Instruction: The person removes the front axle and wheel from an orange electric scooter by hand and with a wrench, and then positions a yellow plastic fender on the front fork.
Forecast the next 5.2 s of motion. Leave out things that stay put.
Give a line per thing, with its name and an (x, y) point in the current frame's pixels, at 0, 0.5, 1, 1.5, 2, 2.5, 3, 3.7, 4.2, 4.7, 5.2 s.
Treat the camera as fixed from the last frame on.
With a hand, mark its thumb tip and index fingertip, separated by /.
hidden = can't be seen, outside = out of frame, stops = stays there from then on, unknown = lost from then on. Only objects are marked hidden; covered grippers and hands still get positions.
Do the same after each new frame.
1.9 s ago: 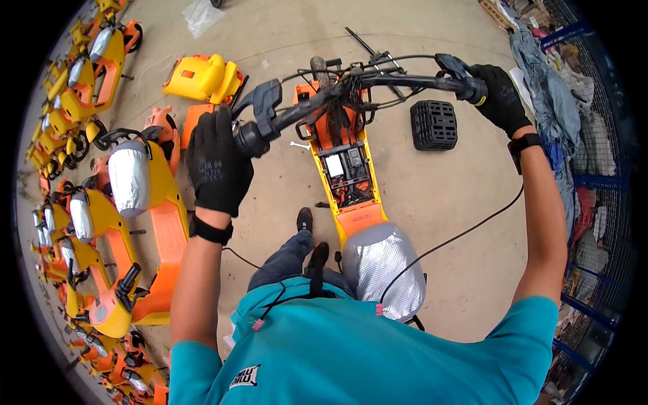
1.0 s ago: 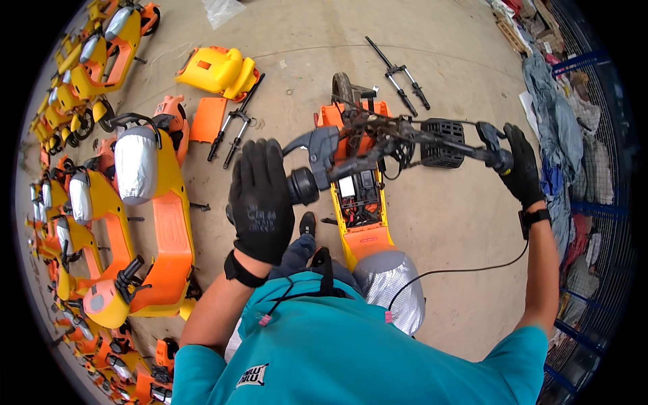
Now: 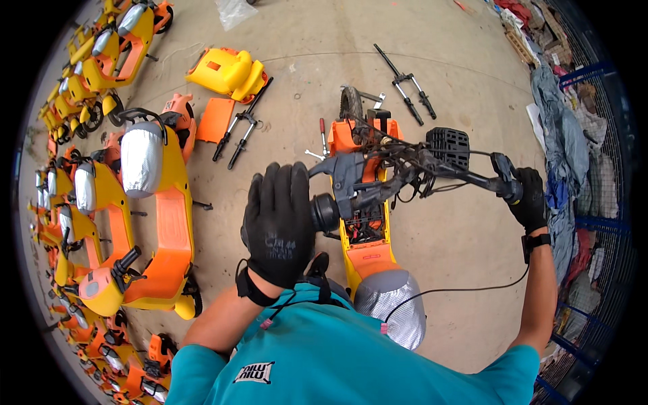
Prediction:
partly dismantled orange electric scooter: (366, 208) (368, 209) (368, 214) (368, 213) (366, 210) (362, 208) (358, 208) (358, 207) (356, 211) (357, 224) (365, 244)
left hand: (299, 202)/(299, 166) (297, 205)/(300, 167) (294, 202)/(296, 185) (292, 198)/(292, 166) (284, 190)/(280, 148) (286, 188)/(283, 149) (286, 189)/(286, 172) (284, 174)/(275, 134) (279, 179)/(279, 136) (290, 206)/(285, 167) (309, 255)/(303, 219)
right hand: (502, 191)/(516, 176) (502, 191)/(518, 160) (504, 181)/(518, 150) (503, 178)/(517, 148) (503, 172)/(517, 158) (504, 169)/(521, 137) (504, 166)/(519, 135) (505, 165)/(517, 152) (505, 165)/(516, 149) (506, 186)/(523, 156) (508, 217)/(525, 189)

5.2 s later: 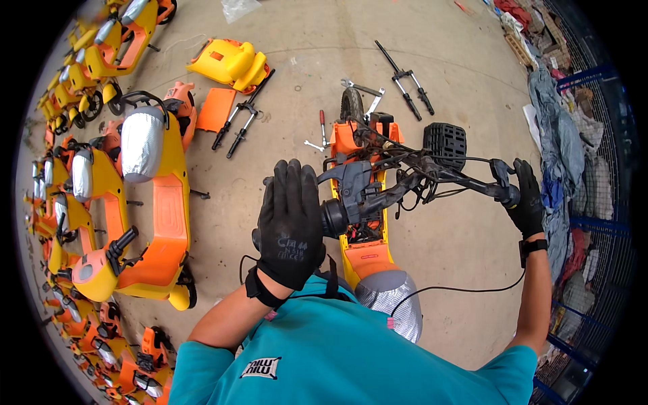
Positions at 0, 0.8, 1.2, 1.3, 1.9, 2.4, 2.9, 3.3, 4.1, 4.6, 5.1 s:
partly dismantled orange electric scooter: (364, 208) (358, 182) (361, 179) (362, 179) (372, 172) stops
left hand: (309, 211)/(306, 170) (294, 154)/(293, 114) (292, 149)/(293, 110) (289, 148)/(292, 109) (283, 147)/(285, 111) (285, 149)/(288, 111) (285, 152)/(289, 111) (287, 150)/(291, 111) (291, 150)/(294, 110) (287, 142)/(292, 104) (286, 144)/(291, 105)
right hand: (503, 193)/(518, 162) (498, 152)/(509, 139) (498, 155)/(507, 138) (497, 155)/(506, 135) (497, 160)/(504, 146) (497, 158)/(505, 146) (498, 159)/(507, 126) (500, 159)/(507, 146) (498, 154)/(509, 123) (499, 158)/(507, 146) (496, 153)/(510, 126)

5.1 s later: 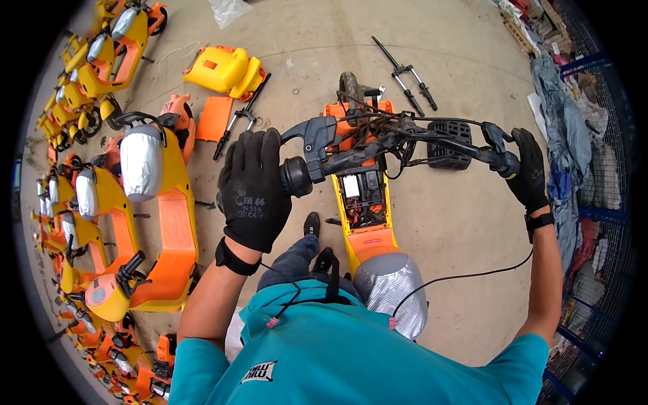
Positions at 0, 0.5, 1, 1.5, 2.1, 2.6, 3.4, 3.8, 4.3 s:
partly dismantled orange electric scooter: (363, 193) (363, 193) (363, 194) (363, 196) (365, 207) (367, 208) (364, 215) (359, 201) (352, 201)
left hand: (275, 173)/(275, 134) (273, 178)/(273, 156) (274, 179)/(274, 154) (276, 174)/(272, 135) (286, 218)/(285, 178) (322, 249)/(319, 209) (322, 238)/(310, 228) (353, 257)/(356, 246) (366, 273)/(375, 244)
right hand: (502, 160)/(516, 132) (504, 160)/(516, 130) (505, 160)/(515, 129) (506, 157)/(519, 127) (513, 185)/(526, 159) (515, 204)/(531, 181) (453, 241)/(452, 229) (362, 252)/(354, 231) (377, 254)/(376, 236)

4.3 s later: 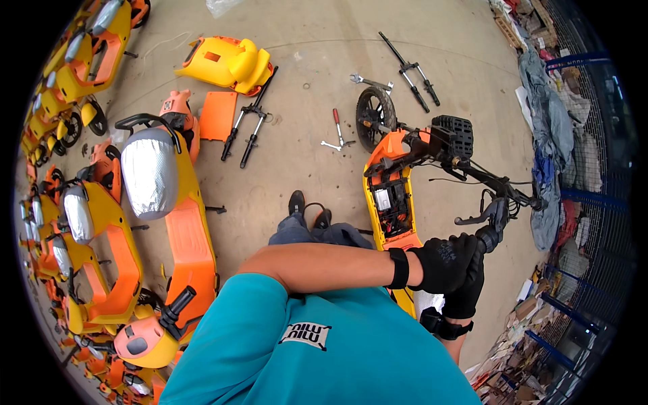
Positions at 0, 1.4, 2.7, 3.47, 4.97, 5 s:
partly dismantled orange electric scooter: (395, 200) (394, 202) (392, 211) stops
left hand: (462, 267)/(466, 245) (242, 113)/(234, 119) (253, 101)/(245, 107) (247, 107)/(243, 111) (233, 102)/(228, 107) (233, 101)/(228, 106)
right hand: (470, 253)/(462, 238) (464, 280)/(459, 283) (370, 305)/(365, 310) (354, 304)/(346, 309) (288, 276)/(293, 276) (289, 275)/(294, 274)

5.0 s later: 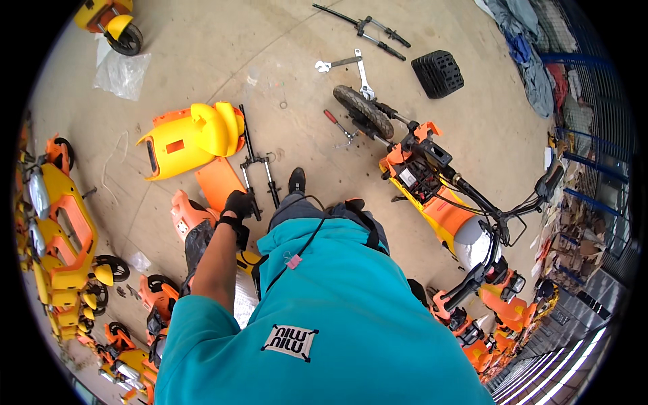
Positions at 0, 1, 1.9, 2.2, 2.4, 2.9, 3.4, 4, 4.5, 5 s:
left hand: (251, 194)/(250, 201) (232, 208)/(234, 215) (271, 40)/(266, 42) (313, 20)/(312, 19) (295, 0)/(302, 1) outside outside outside outside outside
right hand: (395, 291)/(397, 287) (391, 219)/(387, 225) (373, 144)/(369, 150) (343, 180)/(330, 186) (264, 180)/(264, 182) (219, 129)/(214, 125) (172, 95)/(169, 97) (167, 101)/(166, 98) (168, 96)/(167, 91) (166, 96)/(164, 95)

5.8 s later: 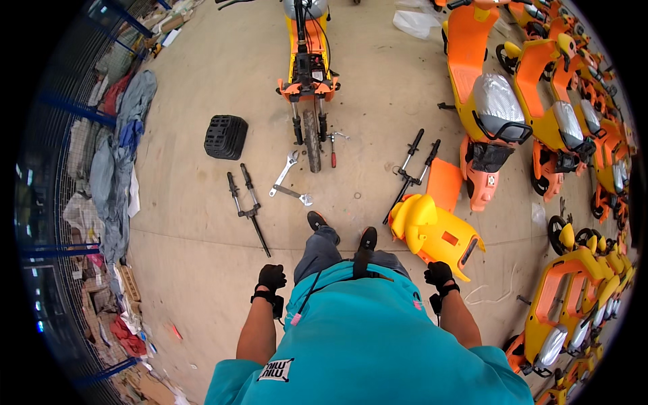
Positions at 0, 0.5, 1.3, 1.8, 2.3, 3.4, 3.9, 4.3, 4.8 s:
left hand: (285, 280)/(279, 276) (281, 269)/(277, 271) (279, 258)/(281, 265) (286, 263)/(282, 263) (280, 268)/(277, 261) (297, 203)/(292, 210) (364, 149)/(360, 149) (305, 160)/(300, 162) (303, 190)/(298, 194)
right hand: (425, 270)/(427, 273) (415, 278)/(420, 275) (415, 283)/(420, 278) (418, 277)/(420, 281) (419, 271)/(417, 276) (420, 274)/(416, 280) (423, 240)/(429, 243) (423, 212)/(434, 214) (427, 204)/(429, 209)

